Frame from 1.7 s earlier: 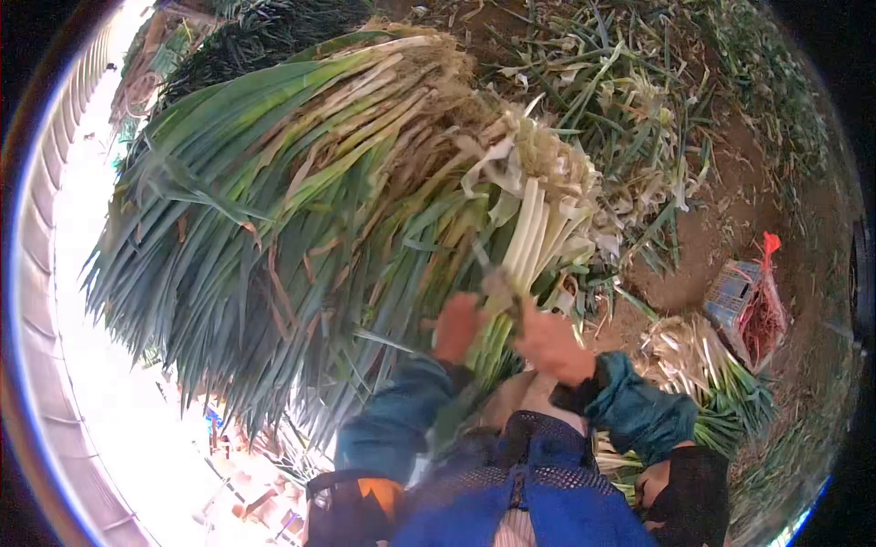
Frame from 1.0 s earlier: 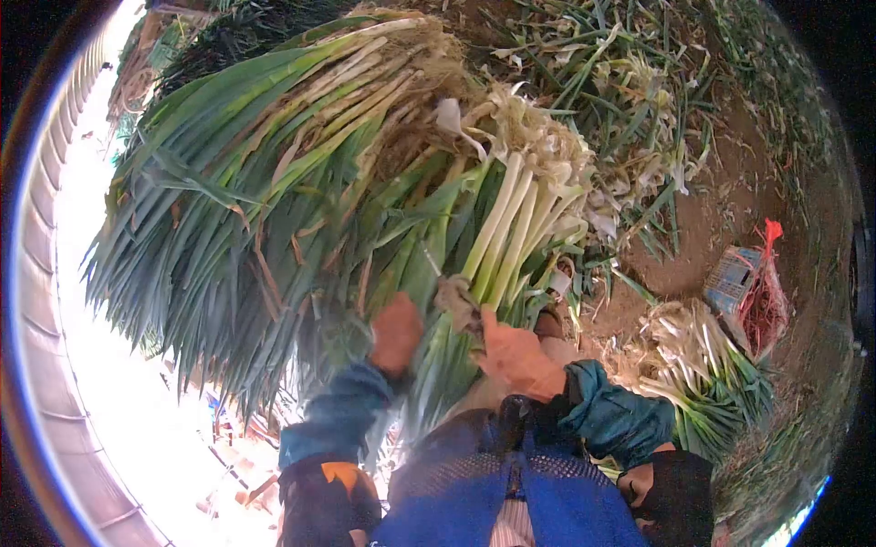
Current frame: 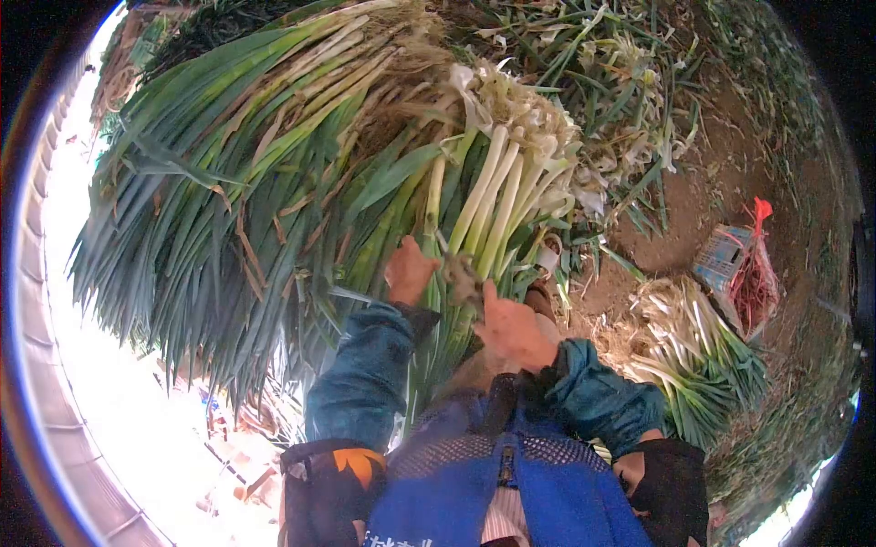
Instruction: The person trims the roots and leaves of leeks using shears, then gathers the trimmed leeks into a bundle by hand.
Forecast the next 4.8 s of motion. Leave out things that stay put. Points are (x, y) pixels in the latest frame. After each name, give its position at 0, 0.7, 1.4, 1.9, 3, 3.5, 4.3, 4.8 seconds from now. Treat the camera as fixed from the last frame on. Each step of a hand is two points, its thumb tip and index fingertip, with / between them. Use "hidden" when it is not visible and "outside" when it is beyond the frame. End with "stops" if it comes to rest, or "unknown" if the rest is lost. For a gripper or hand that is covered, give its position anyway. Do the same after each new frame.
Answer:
metal hand tool with thin nozzle: (463, 280) (451, 305) (426, 235) (435, 250) (525, 212) (449, 234) (462, 250) (448, 245)
leek: (430, 232) (401, 273) (395, 293) (392, 295) (466, 255) (469, 231) (469, 231) hidden
leek: hidden hidden hidden hidden hidden (398, 195) (410, 245) (404, 309)
left hand: (434, 263)/(409, 247) (410, 304)/(403, 294) (403, 331)/(403, 328) (405, 331)/(405, 328) (465, 297)/(451, 289) (405, 209)/(392, 202) (413, 276)/(401, 271) (414, 339)/(411, 324)
right hand: (480, 330)/(491, 293) (471, 338)/(482, 302) (444, 285)/(454, 247) (452, 299)/(464, 258) (521, 262)/(533, 237) (459, 281)/(474, 250) (475, 301)/(489, 260) (461, 295)/(472, 258)

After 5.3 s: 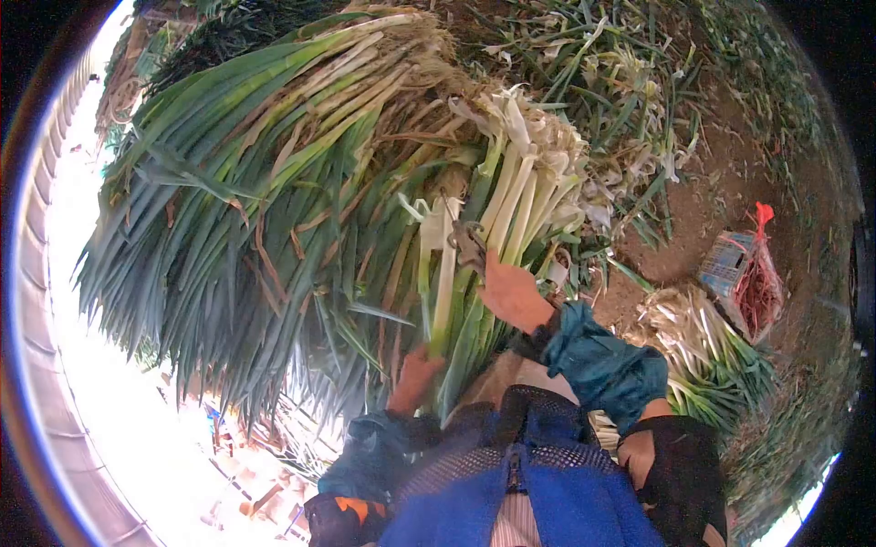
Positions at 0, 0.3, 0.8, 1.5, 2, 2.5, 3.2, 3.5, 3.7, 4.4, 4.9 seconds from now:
metal hand tool with thin nozzle: (469, 246) (490, 270) (503, 257) (430, 296) (456, 271) (463, 276) (443, 244) (440, 264) (436, 218) (440, 220) (514, 248)
leek: (441, 325) (457, 259) (472, 240) (472, 240) (472, 240) (472, 240) (472, 240) (472, 240) (472, 240) (472, 240) hidden
leek: hidden hidden hidden (408, 222) (415, 207) (417, 211) (411, 281) (409, 285) (410, 287) (399, 268) (487, 237)
left hand: (441, 360)/(442, 348) (468, 300)/(454, 274) (372, 231)/(351, 210) (418, 331)/(411, 313) (410, 243)/(406, 232) (430, 245)/(410, 232) (424, 322)/(418, 306) (420, 333)/(416, 318) (425, 338)/(420, 319) (410, 320)/(406, 309) (463, 295)/(453, 271)
right hand: (485, 292)/(491, 262) (514, 318)/(524, 288) (520, 306)/(532, 268) (464, 340)/(474, 294) (477, 313)/(485, 275) (480, 317)/(490, 275) (460, 288)/(471, 250) (461, 304)/(472, 263) (449, 259)/(463, 222) (454, 260)/(466, 222) (529, 292)/(545, 258)

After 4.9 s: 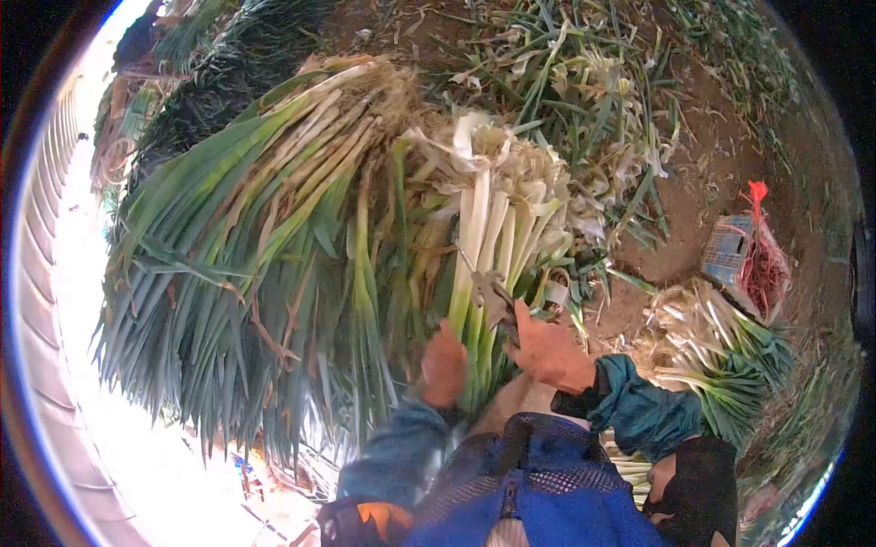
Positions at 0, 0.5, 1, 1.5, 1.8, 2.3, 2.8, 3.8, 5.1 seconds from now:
metal hand tool with thin nozzle: (493, 297) (482, 287) (438, 338) (440, 330) (447, 377) (431, 303) (439, 308) (522, 252) (467, 352)
leek: (361, 253) (361, 262) (389, 280) (400, 317) (396, 320) (411, 370) (425, 379) (480, 344) (491, 333)
left hand: (455, 342)/(442, 321) (369, 276)/(357, 271) (402, 298)/(382, 293) (412, 346)/(392, 335) (406, 350)/(390, 338) (426, 408)/(408, 392) (438, 416)/(418, 393) (458, 393)/(445, 362) (420, 353)/(415, 343)
right hand: (513, 337)/(525, 301) (495, 337)/(505, 294) (462, 382)/(469, 344) (465, 382)/(469, 342) (477, 413)/(479, 372) (453, 357)/(460, 314) (460, 354)/(471, 311) (523, 308)/(543, 274) (488, 396)/(496, 352)

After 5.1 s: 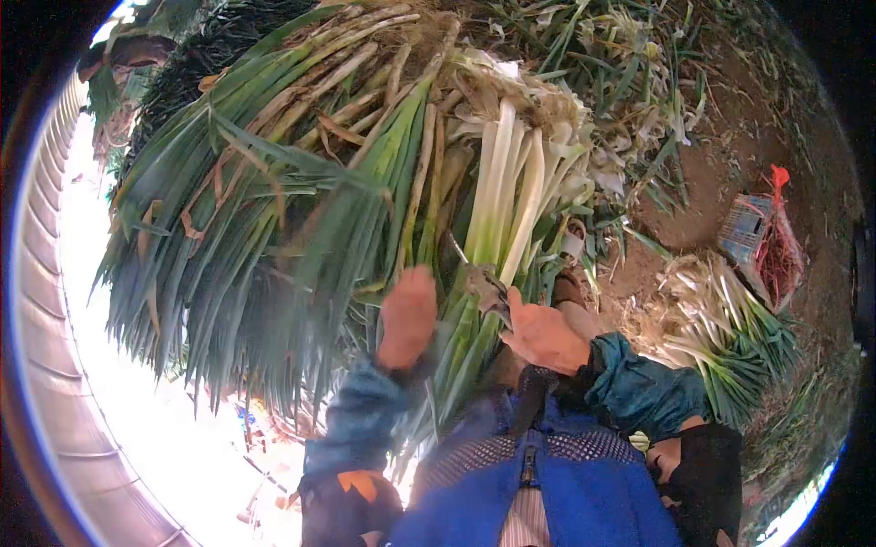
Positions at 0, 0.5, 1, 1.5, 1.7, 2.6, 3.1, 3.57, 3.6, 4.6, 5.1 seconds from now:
metal hand tool with thin nozzle: (486, 287) (495, 292) (494, 283) (530, 258) (514, 271) (521, 228) (491, 199) (492, 197) (496, 197) (484, 275) (486, 287)
thin leek: (433, 205) (433, 205) (450, 190) (429, 187) (422, 186) (479, 192) (474, 200) (467, 204) (469, 203) (447, 222) hidden
leek: hidden hidden hidden hidden hidden (412, 210) (412, 210) (412, 210) (412, 210) (421, 224) (432, 239)
left hand: (435, 286)/(430, 276) (433, 238)/(425, 234) (447, 225)/(447, 225) (425, 172)/(422, 165) (442, 205)/(439, 205) (487, 221)/(481, 209) (479, 236)/(470, 219) (473, 238)/(468, 222) (473, 239)/(468, 222) (422, 263)/(411, 248) (432, 281)/(413, 261)
right hand: (506, 337)/(516, 290) (515, 347)/(525, 298) (514, 330)/(526, 292) (539, 315)/(557, 267) (529, 326)/(541, 275) (539, 282)/(554, 243) (517, 241)/(525, 209) (516, 232)/(527, 212) (519, 235)/(530, 212) (504, 323)/(516, 276) (507, 337)/(518, 293)

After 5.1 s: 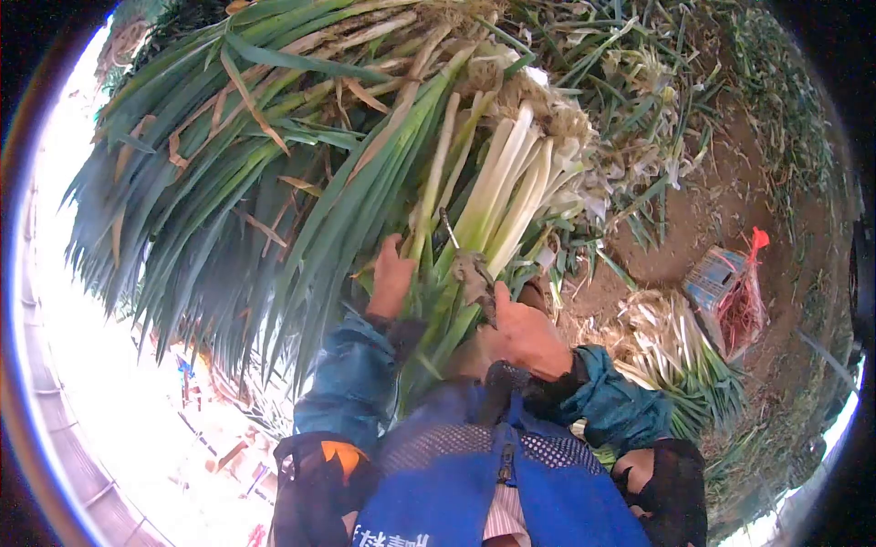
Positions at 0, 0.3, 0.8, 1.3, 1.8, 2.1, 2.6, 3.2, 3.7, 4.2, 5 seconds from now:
metal hand tool with thin nozzle: (474, 278) (456, 306) (473, 250) (475, 231) (491, 197) (523, 223) (516, 192) (559, 190) (518, 205) (478, 211) (458, 241)
leek: (424, 219) (430, 226) (428, 222) (427, 212) (440, 203) (475, 222) (477, 224) (491, 238) (486, 217) hidden hidden
thick leek: (430, 100) (430, 100) (430, 100) (430, 100) (430, 100) (430, 100) (430, 100) (430, 100) (430, 100) (430, 100) (426, 182)
leek with dry brown leaf: hidden hidden hidden hidden hidden hidden hidden (398, 119) (406, 103) (402, 115) (380, 150)
left hand: (413, 262)/(398, 237) (420, 270)/(399, 241) (425, 262)/(412, 241) (422, 265)/(416, 249) (443, 242)/(432, 226) (468, 269)/(457, 243) (472, 268)/(457, 228) (480, 282)/(473, 263) (432, 127)/(427, 117) (400, 186)/(389, 150) (399, 267)/(388, 259)
right hand: (487, 332)/(504, 290) (482, 355)/(495, 313) (484, 302)/(500, 271) (494, 273)/(507, 250) (500, 248)/(519, 221) (524, 276)/(549, 238) (528, 244)/(545, 217) (551, 235)/(573, 214) (522, 260)/(545, 222) (484, 275)/(507, 227) (477, 292)/(492, 252)

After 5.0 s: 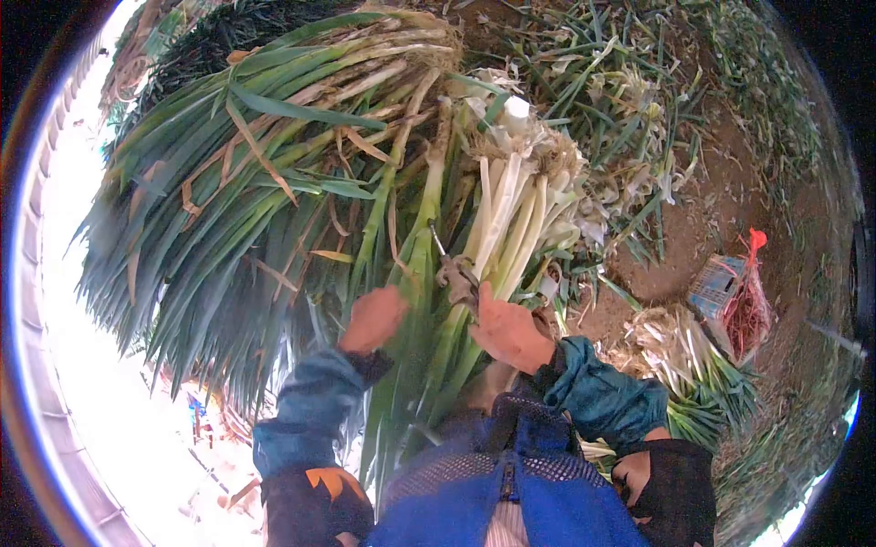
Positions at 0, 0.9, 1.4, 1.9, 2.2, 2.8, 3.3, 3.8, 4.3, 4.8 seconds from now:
metal hand tool with thin nozzle: (458, 280) (464, 277) (445, 261) (439, 247) (474, 272) (548, 206) (498, 266) (428, 295) (462, 339) (478, 297)
thick leek: (426, 226) (417, 246) (409, 319) (408, 326) (419, 263) (480, 295) (467, 267) stops
leek with dry brown leaf: (382, 198) (382, 198) (382, 198) (382, 198) (382, 198) (382, 198) (384, 187) (378, 230) (424, 283) (391, 222)
left hand: (405, 308)/(395, 300) (425, 275)/(409, 255) (421, 350)/(409, 326) (418, 349)/(410, 328) (431, 303)/(426, 268) (471, 339)/(462, 303) (387, 214)/(376, 211) (380, 276)/(368, 268) (428, 336)/(416, 328) (402, 239)/(391, 237)
right hand: (479, 327)/(491, 288) (481, 320)/(494, 287) (464, 310)/(475, 277) (461, 294)/(468, 263) (486, 330)/(506, 287) (546, 254)/(566, 229) (509, 318)/(526, 286) (447, 346)/(460, 304) (485, 383)/(498, 339) (492, 348)/(507, 305)

